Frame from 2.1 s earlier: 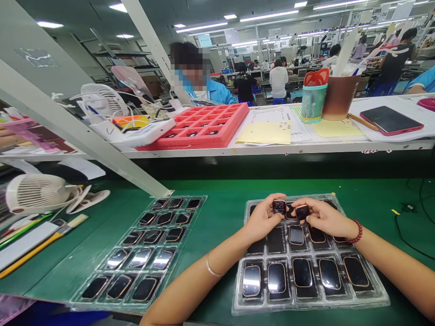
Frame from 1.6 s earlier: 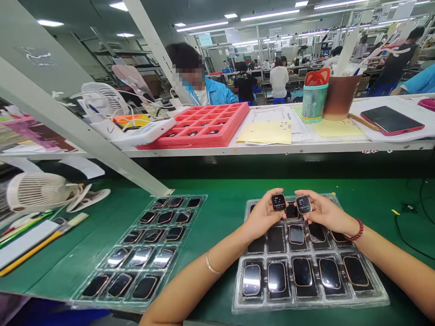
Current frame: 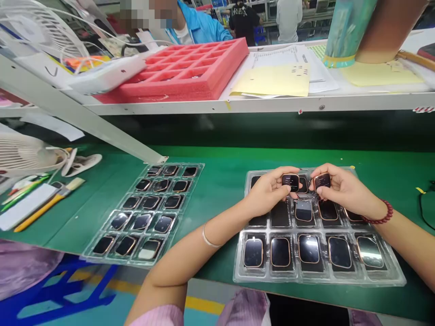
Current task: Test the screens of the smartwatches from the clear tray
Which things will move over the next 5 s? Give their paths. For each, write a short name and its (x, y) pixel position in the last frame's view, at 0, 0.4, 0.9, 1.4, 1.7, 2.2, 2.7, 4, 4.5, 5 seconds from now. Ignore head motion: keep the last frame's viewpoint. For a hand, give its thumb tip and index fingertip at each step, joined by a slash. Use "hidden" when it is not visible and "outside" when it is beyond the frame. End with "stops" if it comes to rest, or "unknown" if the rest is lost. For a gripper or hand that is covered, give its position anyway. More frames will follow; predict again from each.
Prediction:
rose-gold smartwatch: (322, 182) (321, 183) (319, 182) (322, 185) (320, 185) (320, 185) (320, 188) (322, 184) (404, 246) hidden

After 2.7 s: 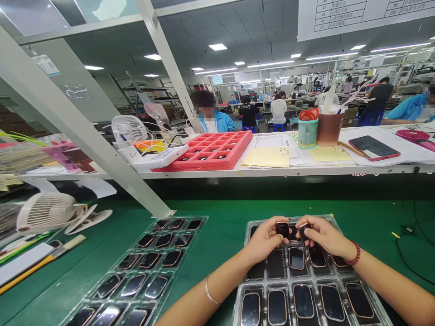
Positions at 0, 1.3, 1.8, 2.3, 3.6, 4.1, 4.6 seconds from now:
rose-gold smartwatch: (282, 229) outside (288, 292) (283, 230) hidden (285, 227) (279, 227)
rose-gold smartwatch: (305, 232) (307, 229) (326, 249) hidden hidden (308, 220) (302, 224)
left hand: (288, 238)/(288, 222) outside outside/(299, 258) (291, 234)/(287, 220) unknown
right hand: (303, 232)/(297, 229) (304, 235)/(296, 223) (337, 246)/(312, 240) unknown

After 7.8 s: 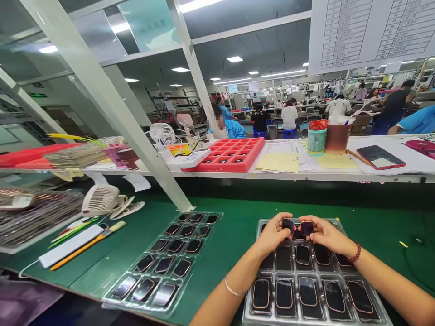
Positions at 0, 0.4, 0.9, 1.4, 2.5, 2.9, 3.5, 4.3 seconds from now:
rose-gold smartwatch: (287, 226) (265, 250) (264, 246) stops
rose-gold smartwatch: (307, 228) (286, 248) (283, 249) stops
rose-gold smartwatch: (302, 254) (303, 254) (303, 254) (300, 221) (288, 208) (286, 215) (289, 215) (291, 219)
rose-gold smartwatch: (322, 254) (322, 254) (323, 253) (320, 232) (301, 214) (304, 213) stops
left hand: (292, 232)/(293, 218) (269, 246)/(272, 247) (303, 258)/(305, 249) (304, 226)/(304, 220) (290, 209)/(290, 201) (288, 205)/(292, 210) (290, 207)/(293, 209) (292, 219)/(295, 211)
right hand: (309, 237)/(299, 221) (285, 246)/(281, 245) (326, 251)/(329, 253) (313, 237)/(319, 236) (303, 211)/(296, 206) (303, 206)/(297, 209) (306, 212)/(299, 204) (307, 212)/(300, 207)

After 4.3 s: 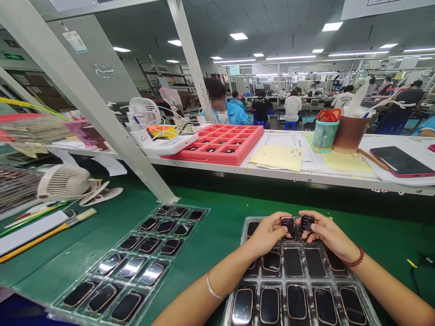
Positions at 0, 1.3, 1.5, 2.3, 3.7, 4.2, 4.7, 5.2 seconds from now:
rose-gold smartwatch: (307, 223) (308, 230) stops
right hand: (309, 224)/(300, 214) (304, 230)/(299, 225) (304, 231)/(298, 226) (305, 236)/(298, 229) (306, 231)/(297, 228) (305, 231)/(297, 229) (306, 232)/(297, 226) (306, 236)/(296, 224)

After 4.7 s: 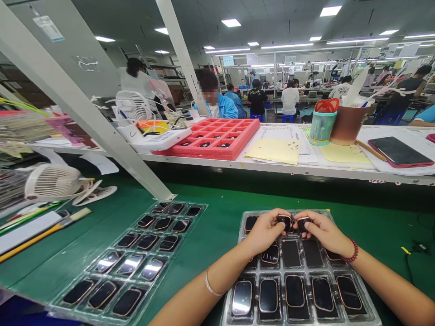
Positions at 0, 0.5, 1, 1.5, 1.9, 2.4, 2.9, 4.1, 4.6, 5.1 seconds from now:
left hand: (287, 226)/(292, 218) (286, 225)/(288, 214) (286, 228)/(290, 215) (287, 227)/(290, 217) (287, 228)/(291, 217) (285, 227)/(290, 217) (284, 229)/(290, 214) (289, 221)/(289, 204) (293, 235)/(292, 213) (292, 236)/(293, 215)
right hand: (303, 224)/(294, 219) (303, 229)/(293, 217) (303, 228)/(293, 216) (304, 229)/(293, 217) (304, 231)/(293, 218) (305, 229)/(294, 216) (307, 232)/(293, 215) (303, 222)/(294, 206) (299, 233)/(293, 220) (299, 233)/(293, 221)

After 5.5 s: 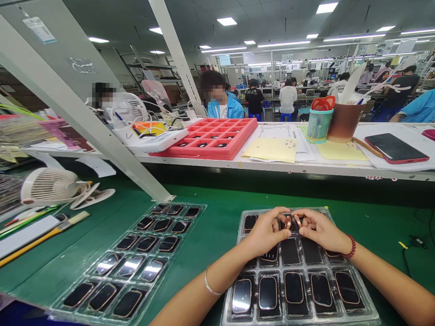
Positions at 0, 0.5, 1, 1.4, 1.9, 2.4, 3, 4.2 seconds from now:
rose-gold smartwatch: (286, 222) (282, 217) (283, 226) (291, 252) stops
rose-gold smartwatch: (296, 221) (299, 218) (304, 226) (313, 249) stops
rose-gold smartwatch: (242, 295) (242, 295) (242, 295) (242, 295) (243, 308) (278, 227) (277, 217) (280, 217)
rose-gold smartwatch: (332, 253) (332, 253) (332, 253) (332, 253) (335, 254) (299, 228) (300, 214) (300, 219)
left hand: (290, 235)/(291, 213) (284, 223)/(288, 209) (287, 230)/(289, 226) (282, 249)/(284, 248) (239, 309)/(238, 303) (287, 222)/(287, 219) (285, 219)/(284, 208) (281, 217)/(283, 207)
right hand: (297, 230)/(291, 219) (301, 222)/(293, 209) (302, 225)/(297, 222) (323, 242)/(322, 244) (331, 253)/(339, 252) (295, 220)/(291, 219) (300, 216)/(291, 203) (300, 218)/(291, 208)

